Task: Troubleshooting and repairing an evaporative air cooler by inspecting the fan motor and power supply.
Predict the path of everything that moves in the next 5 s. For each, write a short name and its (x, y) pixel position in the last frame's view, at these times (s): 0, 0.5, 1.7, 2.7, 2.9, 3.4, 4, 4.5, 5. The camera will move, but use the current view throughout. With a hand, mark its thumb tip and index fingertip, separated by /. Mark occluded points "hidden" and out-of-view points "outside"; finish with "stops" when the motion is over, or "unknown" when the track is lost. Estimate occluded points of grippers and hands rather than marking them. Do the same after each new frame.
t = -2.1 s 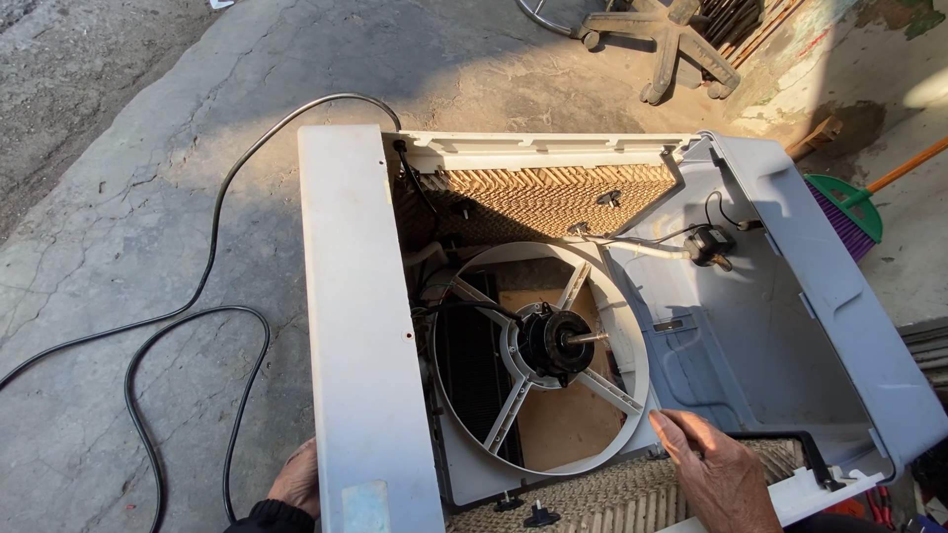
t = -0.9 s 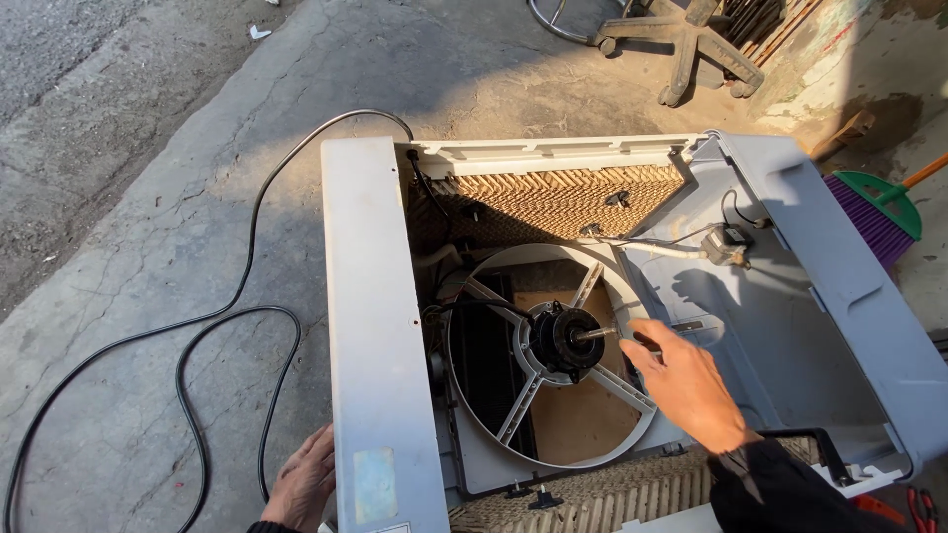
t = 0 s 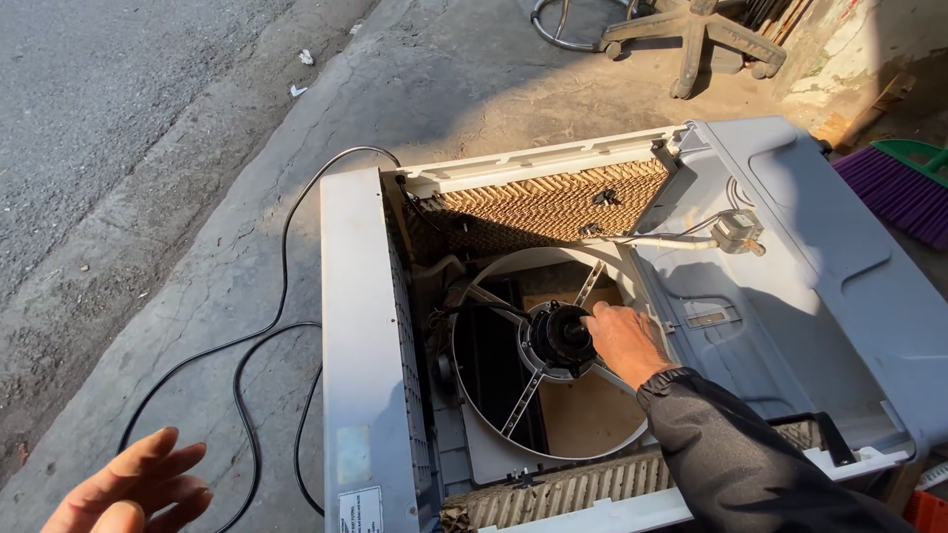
left hand: (148, 496)/(179, 440) (511, 502)/(479, 475) outside/(500, 458) (486, 527)/(465, 462) (477, 524)/(461, 464) (479, 530)/(463, 465) outside/(468, 460) outside/(475, 455) (514, 529)/(482, 453)

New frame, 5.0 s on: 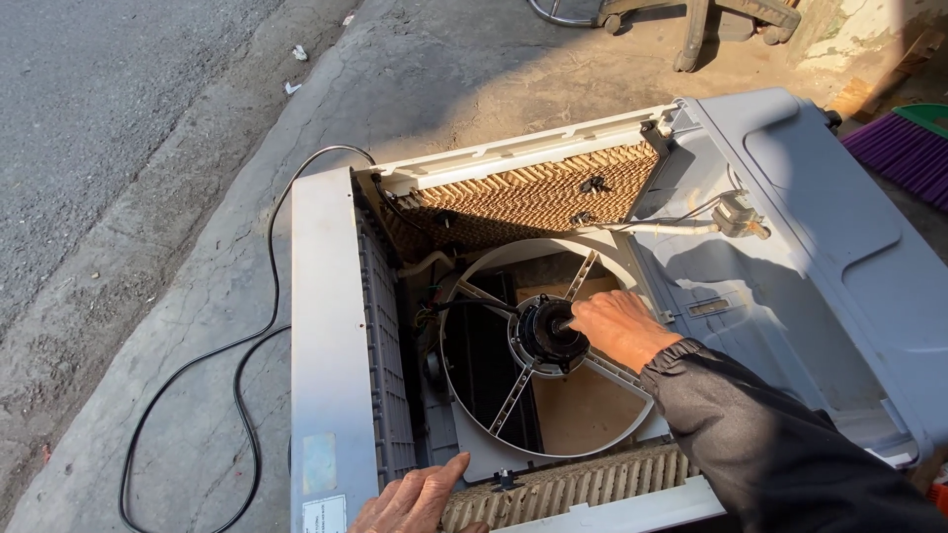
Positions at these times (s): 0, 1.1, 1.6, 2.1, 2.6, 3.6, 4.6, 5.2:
left hand: (497, 526)/(467, 449) (497, 532)/(471, 452) outside/(472, 455) outside/(472, 455) outside/(477, 455) (508, 525)/(479, 463) (521, 500)/(507, 507) (519, 337)/(512, 335)
right hand: (578, 321)/(594, 326) (565, 312)/(602, 331) (576, 315)/(602, 331) (577, 319)/(602, 331) (606, 320)/(596, 326) (574, 319)/(606, 330) (545, 365)/(559, 310) (551, 360)/(566, 295)

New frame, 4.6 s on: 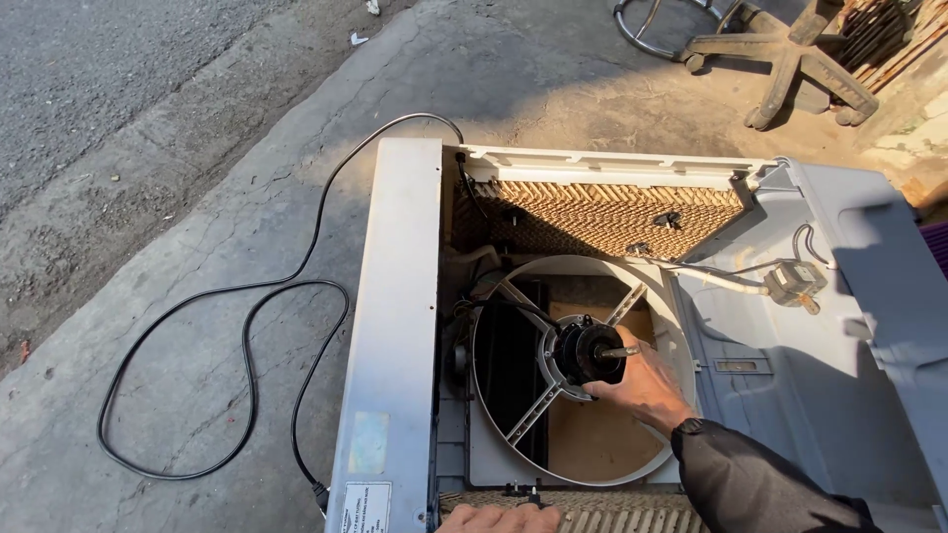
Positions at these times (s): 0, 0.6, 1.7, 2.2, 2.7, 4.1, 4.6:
left hand: (555, 522)/(537, 524) (559, 352)/(549, 348) (550, 349)/(557, 343) (564, 339)/(565, 336) (558, 336)/(561, 340) (558, 367)/(557, 353) (559, 358)/(559, 355)

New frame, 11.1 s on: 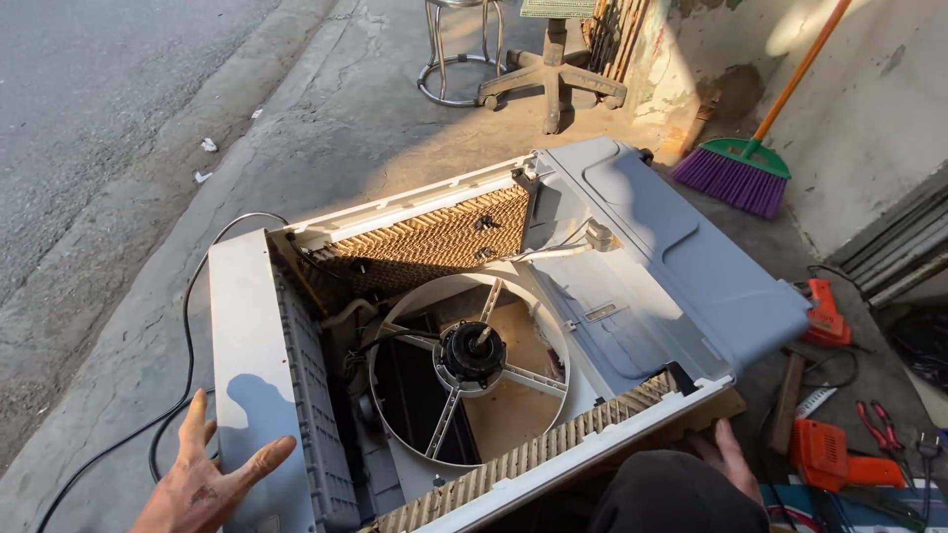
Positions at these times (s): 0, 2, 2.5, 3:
grey evaporative air cooler: (496, 341) hidden hidden (362, 339)

